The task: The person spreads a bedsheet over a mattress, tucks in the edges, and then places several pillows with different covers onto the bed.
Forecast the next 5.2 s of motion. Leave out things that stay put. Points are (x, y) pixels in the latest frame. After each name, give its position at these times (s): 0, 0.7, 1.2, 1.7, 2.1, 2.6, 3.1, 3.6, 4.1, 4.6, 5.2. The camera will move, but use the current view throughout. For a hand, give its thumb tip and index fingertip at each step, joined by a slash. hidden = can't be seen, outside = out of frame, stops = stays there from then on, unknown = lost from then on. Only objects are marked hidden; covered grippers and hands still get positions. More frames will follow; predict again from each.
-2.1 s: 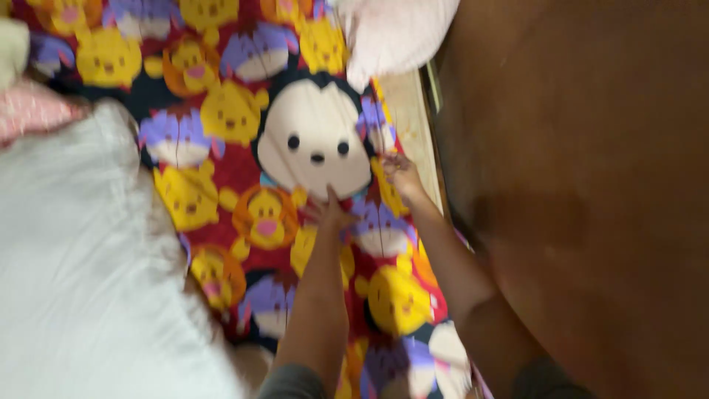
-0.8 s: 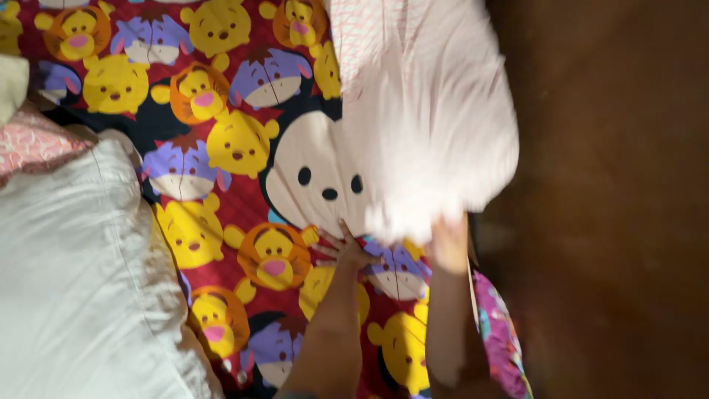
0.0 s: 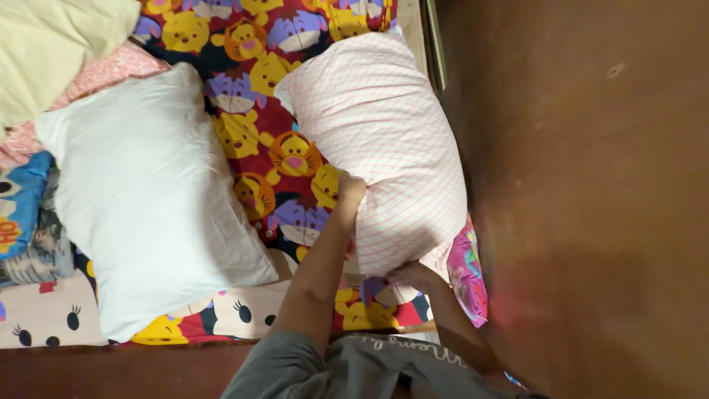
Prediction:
pink lattice-patterned pillow: (382, 150) (238, 147) (191, 168) (194, 170) (194, 170) (194, 170) (329, 154) (327, 148) (175, 180) (137, 210) (163, 261)
red cartoon-print bedsheet: (277, 144) (277, 144) (277, 144) (347, 210) (367, 199) (399, 213) (376, 274) (376, 274) (376, 274) (376, 274) (338, 190)
left hand: (364, 172)/(362, 167) (143, 186)/(128, 171) (206, 251)/(176, 232) (328, 222)/(313, 199) (402, 231)/(390, 210) (387, 225)/(379, 209) (298, 188)/(278, 186) (267, 165)/(260, 159) (46, 223)/(28, 235) (209, 203)/(170, 198) (412, 229)/(411, 213)
right hand: (391, 270)/(385, 270) (300, 202)/(297, 173) (263, 254)/(261, 234) (400, 245)/(399, 235) (432, 240)/(434, 230) (422, 227)/(426, 215) (403, 178)/(413, 168) (374, 164)/(383, 153) (247, 176)/(246, 159) (332, 230)/(331, 228) (436, 199)/(446, 193)

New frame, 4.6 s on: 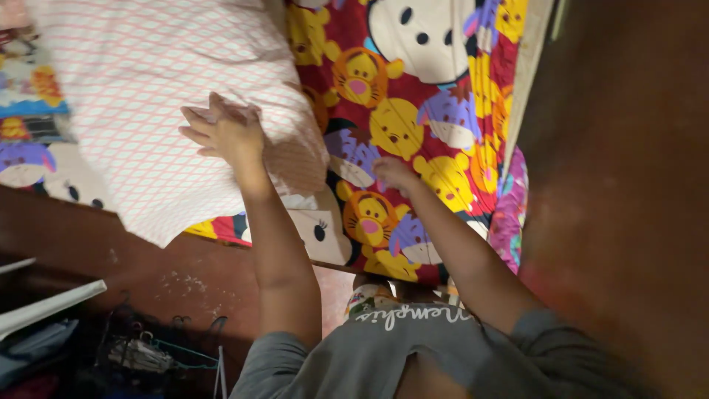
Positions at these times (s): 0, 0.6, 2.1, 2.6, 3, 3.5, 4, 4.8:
pink lattice-patterned pillow: (177, 94) (200, 158) stops
red cartoon-print bedsheet: (399, 127) (423, 118) (438, 73) (400, 71) (414, 56) (384, 84) (395, 77) (400, 103)
left hand: (258, 110)/(219, 94) (455, 192)/(460, 175) (492, 127)/(495, 108) (473, 105)/(473, 85) (468, 111)/(469, 92) (464, 115)/(466, 95) (467, 112)/(469, 93) (481, 140)/(481, 115)
right hand: (373, 171)/(372, 168) (492, 167)/(505, 163) (507, 98)/(510, 101) (536, 61)/(517, 66) (562, 23)/(567, 16) (519, 58)/(515, 67) (497, 136)/(490, 139) (494, 173)/(496, 165)

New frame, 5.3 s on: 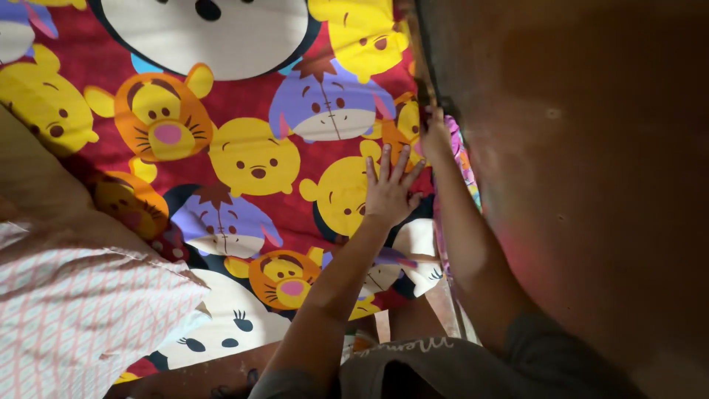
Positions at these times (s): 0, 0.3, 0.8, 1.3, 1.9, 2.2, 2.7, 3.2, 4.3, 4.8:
red cartoon-print bedsheet: (255, 144) (248, 149) (276, 168) (233, 197) (334, 217) (334, 218) (329, 214) (326, 210) (318, 209) (324, 198)
magenta Dora pillow: (460, 161) (460, 161) (466, 190) (432, 172) (184, 132) stops
left hand: (417, 194)/(420, 160) (415, 189)/(418, 154) (483, 216)/(436, 183) (379, 174)/(384, 170) (278, 209)/(253, 200) (417, 254)/(423, 242) (431, 267)/(432, 256) (427, 262)/(432, 250) (399, 157)/(396, 131) (397, 138)/(389, 104)
right hand: (425, 119)/(427, 106) (431, 193)/(427, 186) (427, 238)/(434, 226) (428, 252)/(447, 229) (443, 218)/(434, 225) (445, 236)/(437, 235) (423, 218)/(426, 216) (416, 213)/(416, 215) (418, 144)/(419, 142) (420, 83)/(420, 86)

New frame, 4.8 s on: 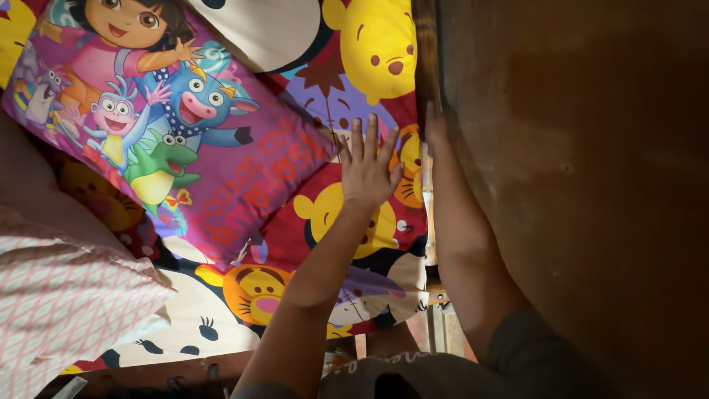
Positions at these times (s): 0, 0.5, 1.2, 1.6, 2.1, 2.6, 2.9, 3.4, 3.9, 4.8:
red cartoon-print bedsheet: (316, 211) (322, 210) (296, 228) (296, 228) (302, 228) (292, 255) (296, 253) (295, 240) (303, 233) hidden
left hand: (400, 162)/(395, 127) (406, 178)/(407, 142) (361, 273)/(358, 242) (346, 329)/(341, 294) (360, 326)/(350, 308) (345, 341)/(345, 337) (346, 339)/(347, 335) (305, 304)/(303, 300) (297, 297)/(294, 291) (288, 355)/(279, 323)
right hand: (429, 106)/(428, 109) (426, 101)/(427, 100) (379, 218)/(399, 190) (385, 255)/(404, 231) (434, 267)/(434, 245) (412, 263)/(419, 252) (424, 254)/(431, 247) (430, 238)/(424, 233) (417, 237)/(416, 230) (373, 287)/(392, 254)

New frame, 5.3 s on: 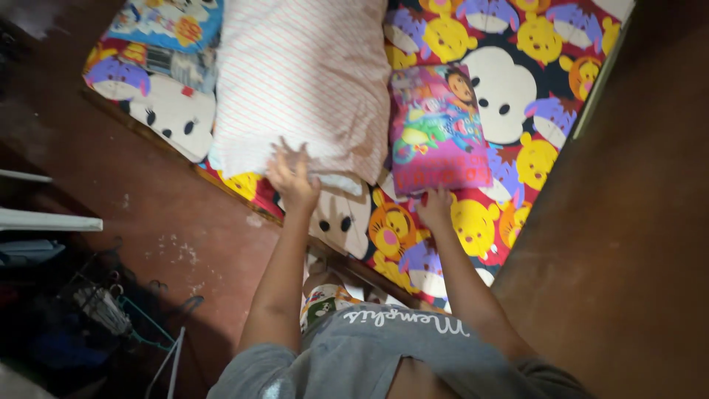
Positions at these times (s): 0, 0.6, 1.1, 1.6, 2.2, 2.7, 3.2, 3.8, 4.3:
pink lattice-patterned pillow: (301, 78) (296, 37) (296, 13) (293, 65) (303, 64) (354, 69) (520, 196) (509, 223) (524, 227)
magenta Dora pillow: (438, 127) (438, 127) (438, 127) (438, 127) (438, 127) (438, 127) (438, 127) (434, 113) (433, 111)
left hand: (317, 177)/(305, 151) (259, 76)/(233, 74) (236, 19)/(237, 25) (237, 110)/(232, 98) (262, 45)/(229, 46) (307, 34)/(309, 31) (473, 163)/(464, 158) (438, 195)/(414, 170) (419, 152)/(414, 151)
right hand: (414, 203)/(427, 187) (383, 91)/(387, 101) (382, 45)/(391, 46) (394, 105)/(391, 115) (375, 75)/(377, 81) (431, 96)/(428, 100) (593, 234)/(598, 230) (521, 253)/(557, 263) (442, 178)/(449, 182)

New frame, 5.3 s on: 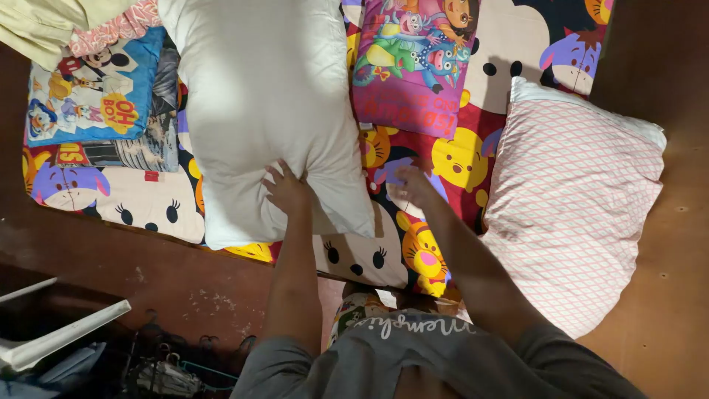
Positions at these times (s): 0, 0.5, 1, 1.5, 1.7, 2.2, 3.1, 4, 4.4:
plain white pillow: (271, 111) (272, 103) (400, 166) (706, 330) (656, 300) (642, 308) (535, 331) hidden hidden
left hand: (306, 172)/(278, 158) (299, 164)/(297, 152) (455, 188)/(454, 169) outside outside (498, 313)/(489, 294) (250, 271)/(245, 263) (110, 178)/(108, 176) (68, 113)/(45, 114)
right hand: (397, 172)/(394, 170) (364, 189)/(363, 169) (508, 214)/(539, 174) outside (689, 373)/(688, 356) (572, 287)/(640, 272) (276, 261)/(268, 229) (178, 155)/(192, 148) (179, 106)/(200, 112)

